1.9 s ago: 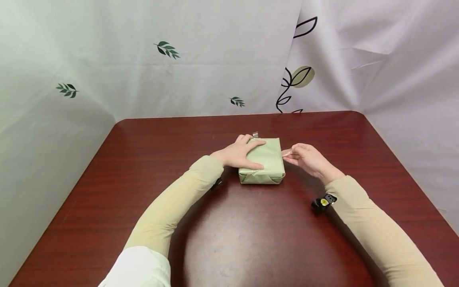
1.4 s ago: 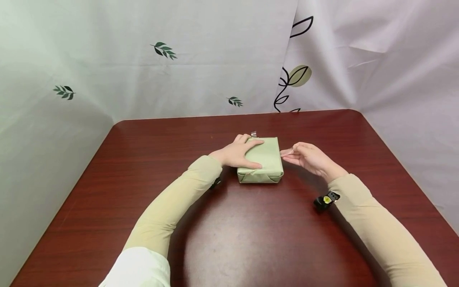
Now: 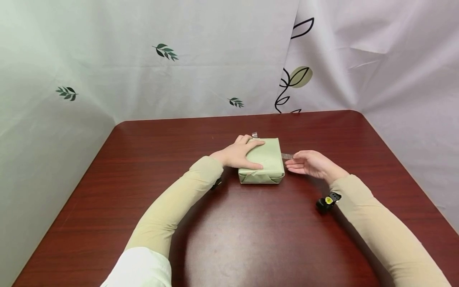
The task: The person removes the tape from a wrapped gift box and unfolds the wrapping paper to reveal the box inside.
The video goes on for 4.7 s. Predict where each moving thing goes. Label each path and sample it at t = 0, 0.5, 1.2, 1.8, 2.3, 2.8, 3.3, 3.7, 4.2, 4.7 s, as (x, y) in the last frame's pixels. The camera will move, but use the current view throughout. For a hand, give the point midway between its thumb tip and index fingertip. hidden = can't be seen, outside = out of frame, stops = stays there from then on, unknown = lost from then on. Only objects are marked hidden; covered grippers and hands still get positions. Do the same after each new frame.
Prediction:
clear tape strip: (287, 156) (284, 154) hidden hidden (281, 149) (270, 139) (257, 136) stops
left hand: (261, 155) (261, 155) (261, 155) (261, 155) (258, 150) (243, 146) (243, 155) stops
right hand: (293, 158) (302, 151) (275, 169) (269, 174) (270, 171) (276, 158) (276, 148) (274, 144) (267, 150) (268, 150)

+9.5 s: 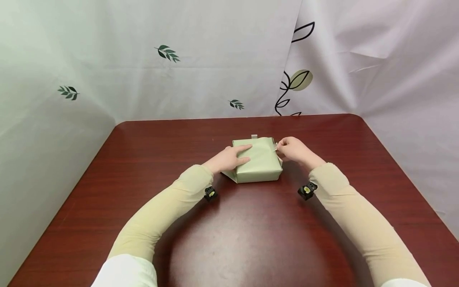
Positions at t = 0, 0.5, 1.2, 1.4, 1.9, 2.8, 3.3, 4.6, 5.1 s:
clear tape strip: (277, 147) (278, 147) (278, 148) (279, 149) (285, 150) (282, 149) (286, 150) hidden hidden
left hand: (249, 151) (249, 152) (256, 138) (259, 139) (259, 141) (262, 143) (263, 144) (258, 140) (238, 141)
right hand: (275, 150) (276, 149) (278, 151) (278, 152) (285, 149) (284, 150) (290, 150) (278, 147) (274, 151)

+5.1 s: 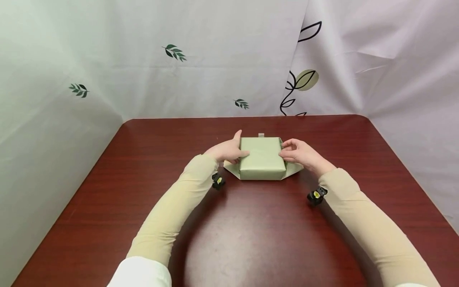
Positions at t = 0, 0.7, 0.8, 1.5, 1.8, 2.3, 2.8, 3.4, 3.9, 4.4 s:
green wrapping paper with tan inside: (262, 159) (261, 158) (261, 158) (261, 158) (261, 158) (260, 158) (260, 158) (259, 163) (259, 164) (260, 176)
left hand: (242, 140) (240, 144) (240, 144) (238, 145) (238, 145) (237, 143) (234, 142) (240, 141) (249, 135) (245, 152)
right hand: (279, 150) (278, 149) (277, 149) (278, 145) (277, 144) (277, 144) (276, 145) (284, 150) (283, 153) (297, 181)

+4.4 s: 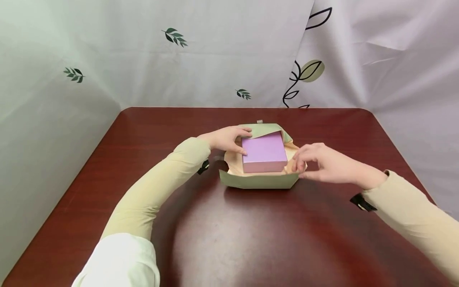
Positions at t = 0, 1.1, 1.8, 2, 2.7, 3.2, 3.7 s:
green wrapping paper with tan inside: (261, 170) (266, 184) (269, 182) (269, 183) (268, 180) stops
left hand: (247, 145) (248, 143) (248, 142) (244, 135) (236, 130) (235, 125) (230, 117)
right hand: (300, 176) (293, 236) (290, 136) (286, 132) (286, 126) (285, 107) (284, 130)

